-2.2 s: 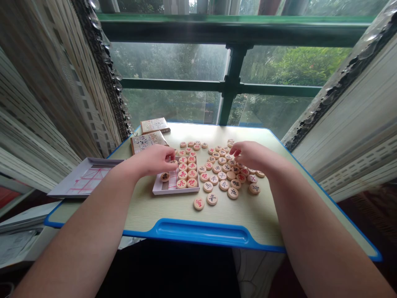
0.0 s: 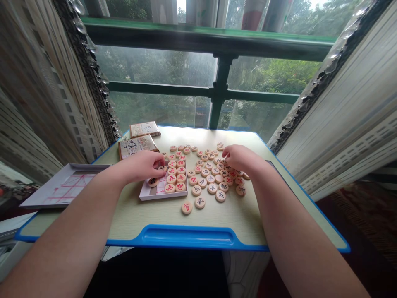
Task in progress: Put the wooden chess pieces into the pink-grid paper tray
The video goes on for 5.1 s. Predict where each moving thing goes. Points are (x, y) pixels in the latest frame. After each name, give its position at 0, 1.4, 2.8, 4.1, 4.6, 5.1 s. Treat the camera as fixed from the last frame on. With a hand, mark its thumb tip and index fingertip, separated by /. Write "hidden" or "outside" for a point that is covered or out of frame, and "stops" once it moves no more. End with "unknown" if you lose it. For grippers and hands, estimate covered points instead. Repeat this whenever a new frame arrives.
round wooden chess piece with black character: (200, 202) (200, 202) (200, 202) (199, 202) (199, 200) (197, 184)
left hand: (166, 173)/(162, 170) (166, 168)/(163, 165) (166, 164)/(163, 161) stops
right hand: (229, 162)/(222, 158) (227, 163)/(222, 157) (204, 206)/(197, 193) (200, 213)/(209, 199) (204, 205)/(198, 196) (204, 190)/(196, 182)

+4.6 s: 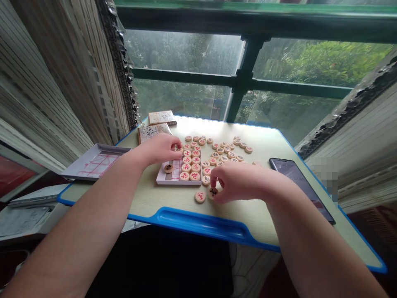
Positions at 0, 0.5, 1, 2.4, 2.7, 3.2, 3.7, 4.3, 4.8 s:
round wooden chess piece with black character: (213, 192) (213, 176) (212, 189) (213, 193) stops
left hand: (182, 153)/(179, 151) (182, 153)/(179, 151) (182, 153)/(179, 151) (183, 154)/(179, 152) (183, 153)/(178, 152) (183, 153)/(178, 152) (182, 148)/(175, 149) (184, 144)/(172, 150) (184, 145)/(173, 150)
right hand: (219, 197)/(212, 188) (219, 183)/(211, 173) (215, 188)/(221, 186) (249, 185)/(245, 179) (251, 181)/(242, 175) (231, 195)/(240, 189) (233, 194)/(241, 198) (234, 190)/(240, 195) (223, 182)/(222, 175)

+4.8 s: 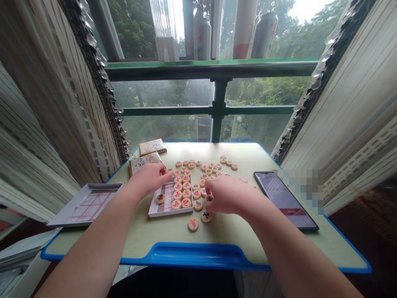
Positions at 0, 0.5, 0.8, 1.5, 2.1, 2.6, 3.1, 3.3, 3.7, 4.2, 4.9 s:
right hand: (211, 204)/(211, 197) (213, 206)/(212, 201) (213, 208)/(213, 201) (222, 216)/(218, 205) (221, 162)/(220, 159) (222, 163)/(219, 161) (228, 168)/(223, 165) (228, 168)/(225, 164) (222, 168)/(221, 164) (218, 169)/(217, 165) (218, 170)/(217, 166)

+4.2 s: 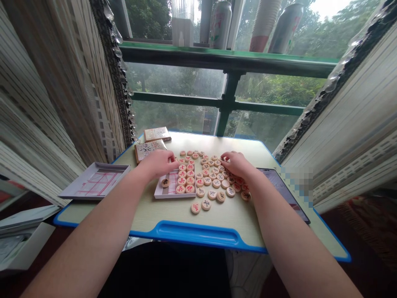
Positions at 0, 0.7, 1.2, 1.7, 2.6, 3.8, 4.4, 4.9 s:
round wooden chess piece with dark marking: hidden hidden hidden hidden hidden (208, 153) (185, 172) (178, 170)
left hand: (178, 163)/(172, 164) (178, 163)/(172, 165) (177, 163)/(172, 166) (178, 164)/(172, 166) (177, 164)/(171, 167) (177, 167)/(171, 167) (176, 170)/(174, 166) (172, 158)/(167, 157)
right hand: (222, 161)/(220, 158) (221, 163)/(220, 159) (224, 164)/(219, 158) (237, 168)/(232, 166) (231, 170)/(234, 168) (204, 154)/(205, 153) (186, 172)/(182, 169) (179, 171)/(177, 169)

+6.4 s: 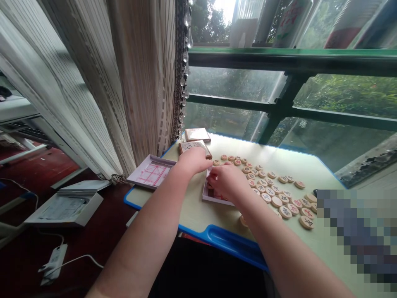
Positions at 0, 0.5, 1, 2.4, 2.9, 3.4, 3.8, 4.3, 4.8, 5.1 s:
round wooden chess piece with dark marking: (210, 178) (212, 175) (212, 175) (211, 173) (212, 172) (213, 171) (214, 170) (212, 171) (212, 169) (220, 165)
left hand: (210, 163)/(204, 164) (212, 161)/(204, 162) (214, 161)/(205, 163) (211, 164)/(206, 166) (213, 167)/(208, 166) (215, 173)/(211, 171) (213, 174)/(211, 171) (213, 173)/(211, 169) (217, 176)/(213, 163) (223, 171)/(219, 158)
right hand: (210, 177)/(210, 178) (213, 172)/(214, 175) (217, 176)/(214, 177) (215, 173)/(213, 176) (238, 161)/(229, 160) (243, 156)/(233, 159) (239, 158)/(229, 160) (253, 153)/(241, 155) (303, 152)/(287, 150) (356, 165)/(338, 162)

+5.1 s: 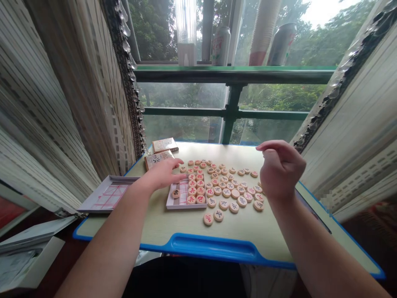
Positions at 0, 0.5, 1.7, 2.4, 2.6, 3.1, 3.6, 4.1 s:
round wooden chess piece with black character: hidden hidden (229, 182) (204, 181) (182, 180) (178, 190) stops
left hand: (186, 176)/(183, 164) (197, 173)/(194, 164) (191, 172)/(185, 175) (202, 181)/(202, 178) (183, 180)/(183, 177) (176, 188)/(177, 188) (178, 201)/(181, 193) (177, 195)/(179, 189)
right hand: (266, 150)/(255, 150) (252, 175)/(245, 176) (229, 187)/(230, 183) (207, 186)/(206, 175) (208, 185)/(208, 173) (208, 186)/(206, 181) (211, 184)/(209, 186) (211, 184)/(211, 186)

